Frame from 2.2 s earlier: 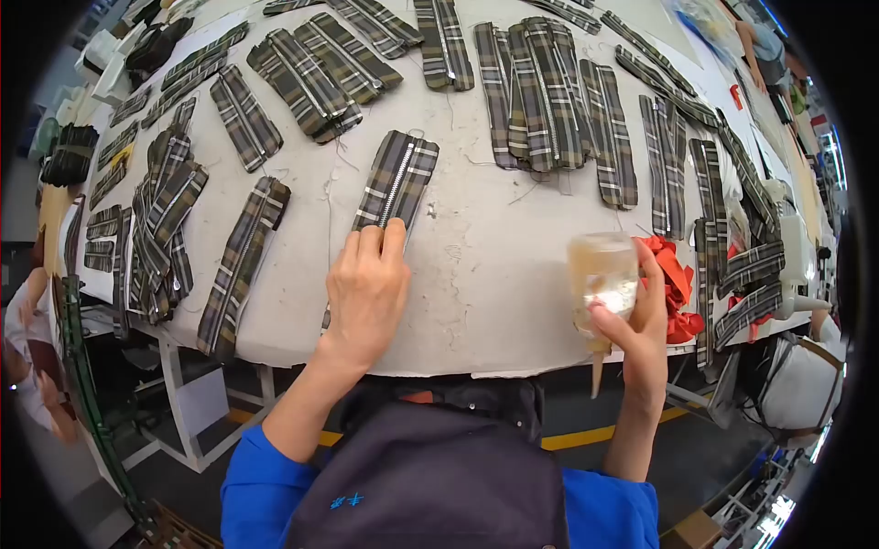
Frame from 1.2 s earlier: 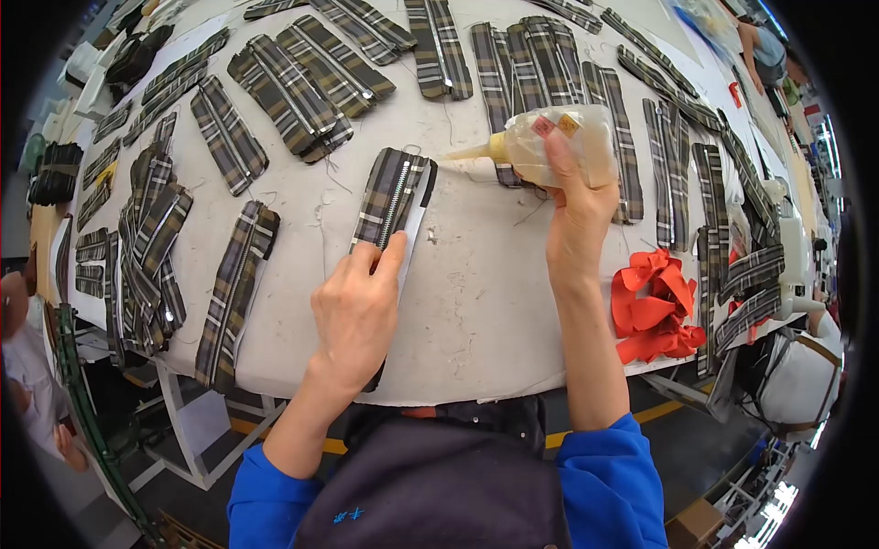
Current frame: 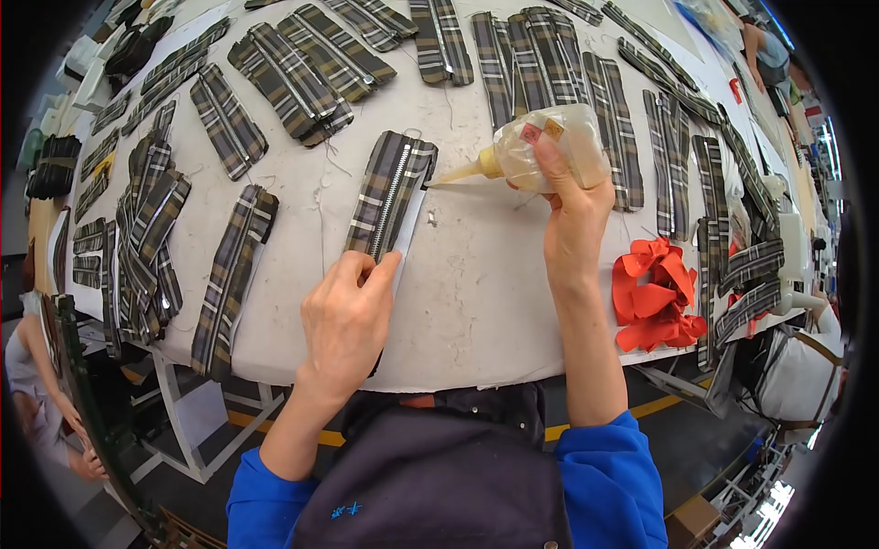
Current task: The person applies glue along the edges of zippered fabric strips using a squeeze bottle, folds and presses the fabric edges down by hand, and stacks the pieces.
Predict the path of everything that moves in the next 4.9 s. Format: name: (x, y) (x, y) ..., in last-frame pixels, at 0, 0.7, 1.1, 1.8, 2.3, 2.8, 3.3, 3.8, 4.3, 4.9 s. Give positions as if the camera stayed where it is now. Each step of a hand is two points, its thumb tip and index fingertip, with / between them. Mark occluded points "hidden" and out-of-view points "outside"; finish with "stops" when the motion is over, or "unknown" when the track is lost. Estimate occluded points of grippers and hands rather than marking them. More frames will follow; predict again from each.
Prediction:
translucent glue squeeze bottle: (541, 150) (532, 171) (523, 194) (504, 250) (489, 292) (481, 322) (545, 321) (586, 198) (552, 155) (539, 154)
plaid zippered fabric strip: (383, 226) (379, 232) (376, 235) (374, 241) (373, 249) (370, 256) (372, 253) (383, 233) stops
left hand: (386, 278)/(393, 254) (375, 293)/(383, 274) (376, 308)/(382, 282) (371, 326)/(377, 303) (357, 329)/(366, 315) (361, 328)/(366, 317) (364, 327)/(377, 309) (382, 266)/(390, 242) stops
right hand: (543, 142)/(558, 129) (538, 163)/(544, 143) (528, 190)/(539, 164) (510, 248)/(520, 218) (491, 294)/(510, 257) (484, 323)/(496, 285) (569, 316)/(555, 275) (610, 195)/(609, 171) (563, 145)/(567, 129) (548, 145)/(556, 133)

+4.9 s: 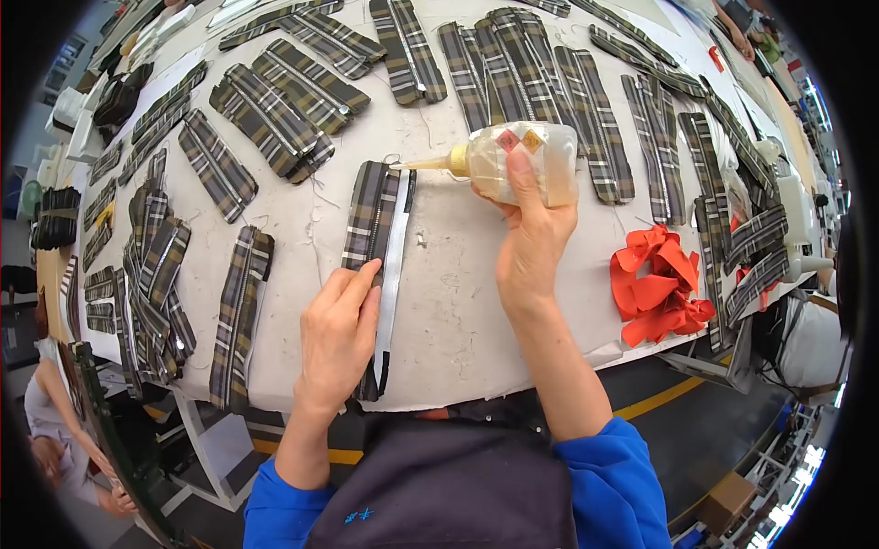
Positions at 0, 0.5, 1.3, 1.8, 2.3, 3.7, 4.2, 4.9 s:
translucent glue squeeze bottle: (515, 163) (501, 165) (489, 174) (476, 195) (469, 222) (489, 282) (480, 291) (465, 308)
left hand: (374, 291)/(376, 265) (370, 291)/(375, 262) (369, 295)/(373, 267) (375, 307)/(374, 273) (364, 325)/(369, 296) (360, 375)/(353, 371) (350, 372)/(345, 370) (350, 373)/(345, 370)
right hand: (521, 153)/(531, 138) (503, 156)/(525, 142) (493, 164)/(517, 146) (479, 185)/(506, 160) (471, 213)/(496, 184) (514, 272)/(500, 237) (497, 282)/(509, 243) (477, 305)/(494, 258)

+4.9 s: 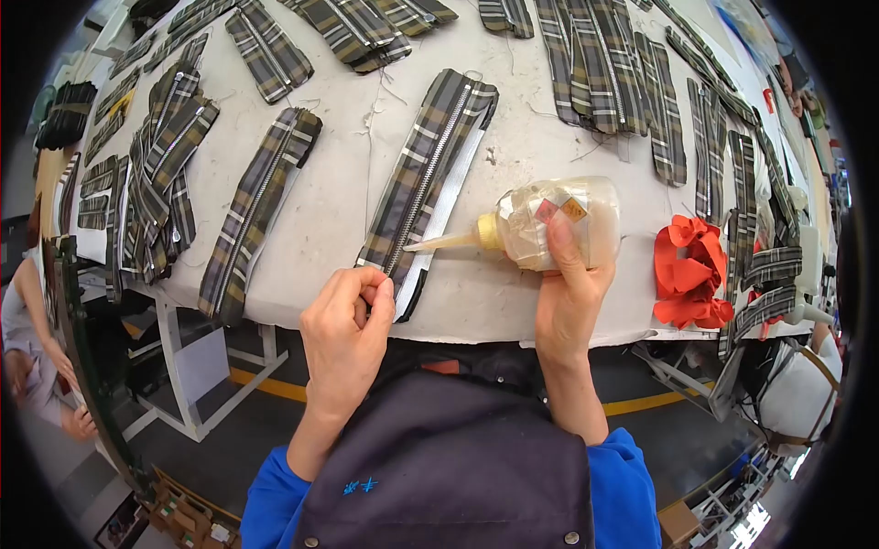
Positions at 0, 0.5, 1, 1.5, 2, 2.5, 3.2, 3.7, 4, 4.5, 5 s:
translucent glue squeeze bottle: (549, 224) (535, 246) (529, 264) (523, 278) (534, 332) (750, 334) (639, 280) (651, 279) stops
left hand: (384, 285)/(379, 281) (382, 296)/(377, 289) (375, 301)/(369, 292) (343, 311)/(338, 303) (335, 323)/(330, 318) (330, 331)/(333, 327) (305, 314)/(291, 301) (264, 306)/(282, 292) (265, 308)/(274, 289) (273, 301)/(281, 291) (271, 305)/(280, 292)
right hand: (562, 224)/(576, 187) (544, 247)/(559, 208) (536, 264)/(553, 230) (531, 283)/(545, 238) (545, 330)/(540, 274) (763, 353)/(762, 304) (645, 250)/(647, 225) (628, 152)/(639, 119) (482, 71)/(472, 60) (476, 79)/(469, 74) (467, 86)/(460, 62)

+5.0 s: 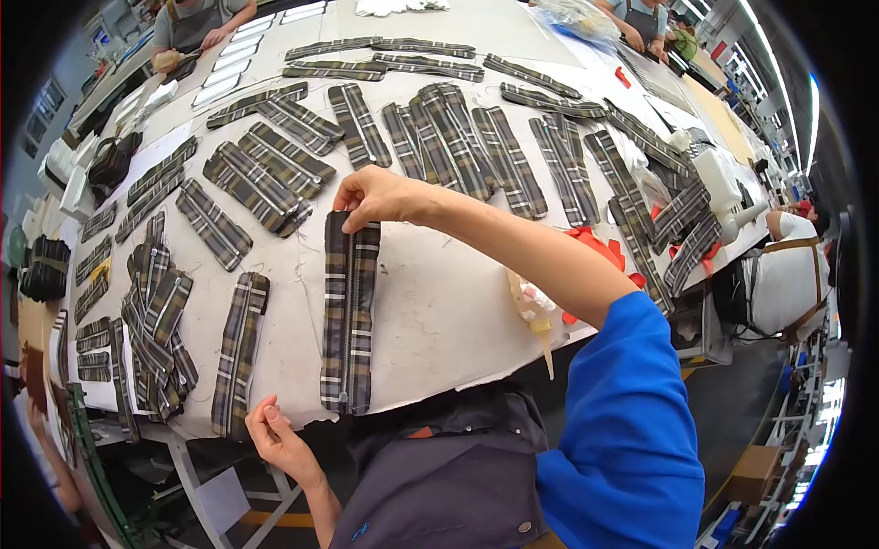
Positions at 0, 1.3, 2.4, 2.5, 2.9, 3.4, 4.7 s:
translucent glue squeeze bottle: (533, 305) (531, 292) (466, 244) stops
plaid zippered fabric strip: (350, 310) (738, 222) (698, 200) (705, 203) (706, 210) (684, 195) (622, 294)
bunch of red fabric scraps: (593, 254) (593, 254) (593, 254) (593, 271) (576, 273) (539, 287) (525, 290)
left hand: (268, 408)/(273, 400) (516, 293)/(560, 268) (591, 328)/(606, 276) (602, 318)/(621, 264) (577, 291)/(604, 248) (529, 322)/(560, 272) (499, 404)/(504, 393)
right hand: (345, 232)/(339, 215) (773, 199)/(774, 185) (739, 173)/(741, 158) (743, 181)/(745, 166) (745, 186)/(746, 171) (732, 174)/(733, 162) (665, 354)/(668, 356)

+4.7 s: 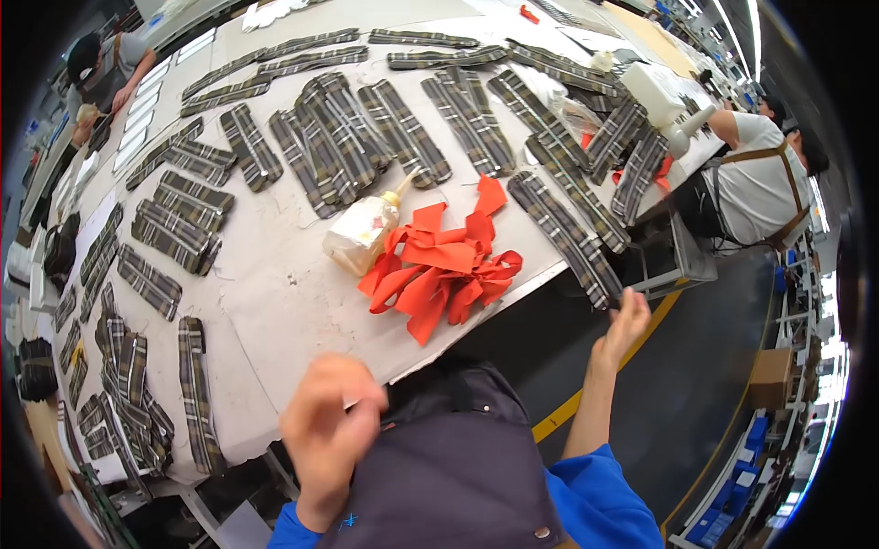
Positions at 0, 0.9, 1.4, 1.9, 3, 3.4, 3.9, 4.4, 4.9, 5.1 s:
plaid zippered fabric strip: hidden hidden (124, 406) (124, 406) (81, 348) (91, 342) (143, 371) stops
plaid zippered fabric strip: (132, 373) (132, 373) (132, 373) (132, 373) (139, 391) (140, 387) (161, 440) (106, 448) (158, 379) (156, 375)
left hand: (374, 408)/(370, 397) outside (164, 484)/(168, 480) (160, 478)/(158, 476) (131, 442)/(122, 440) (128, 431)/(121, 433) (148, 481)/(153, 481) (90, 481)/(93, 479) (144, 419)/(141, 411) (148, 424)/(143, 413)
right hand: (629, 291)/(634, 292) (473, 243)/(428, 196) (313, 279)/(260, 263) (216, 351)/(181, 351) (81, 362)/(82, 353) (79, 351)/(83, 342) (157, 391)/(164, 391) (155, 387)/(168, 393) (135, 368)/(143, 359) (133, 365)/(132, 356)

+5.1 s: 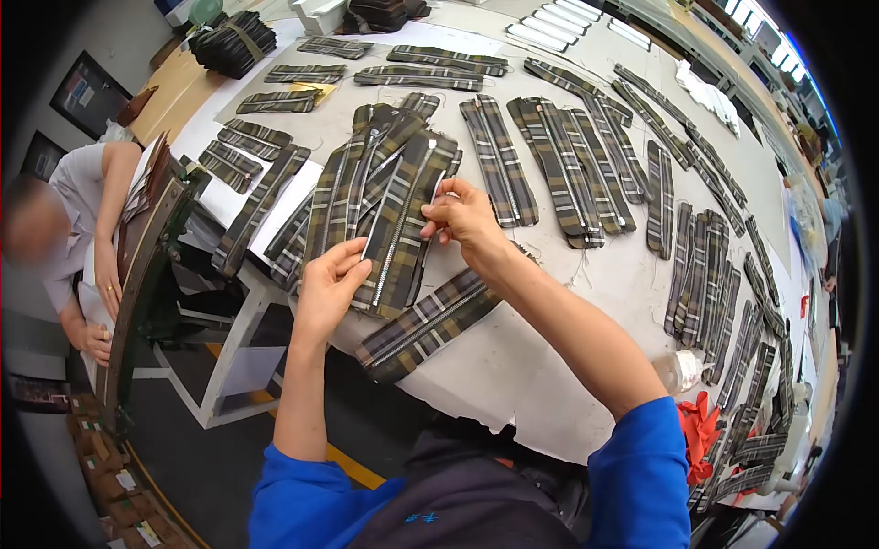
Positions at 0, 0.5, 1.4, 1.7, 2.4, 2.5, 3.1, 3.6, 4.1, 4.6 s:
plaid zippered fabric strip: (402, 222) (407, 223) (488, 275) (539, 353) (560, 368) (550, 378) (561, 384) (552, 380) (548, 371) (547, 367)
left hand: (367, 264)/(365, 242) (365, 254)/(366, 236) (477, 314)/(458, 304) (525, 367)/(520, 382) (552, 401)/(539, 406) (547, 399)/(538, 404) (538, 416)/(531, 416) (539, 409)/(534, 406) (554, 399)/(550, 389) (588, 380)/(579, 365)
right hand: (423, 204)/(429, 196) (431, 195)/(435, 189) (492, 278)/(491, 256) (554, 360)/(554, 340) (596, 374)/(594, 358) (589, 388)/(582, 374) (579, 392)/(578, 381) (570, 395)/(567, 385) (600, 383)/(592, 379) (608, 365)/(600, 370)

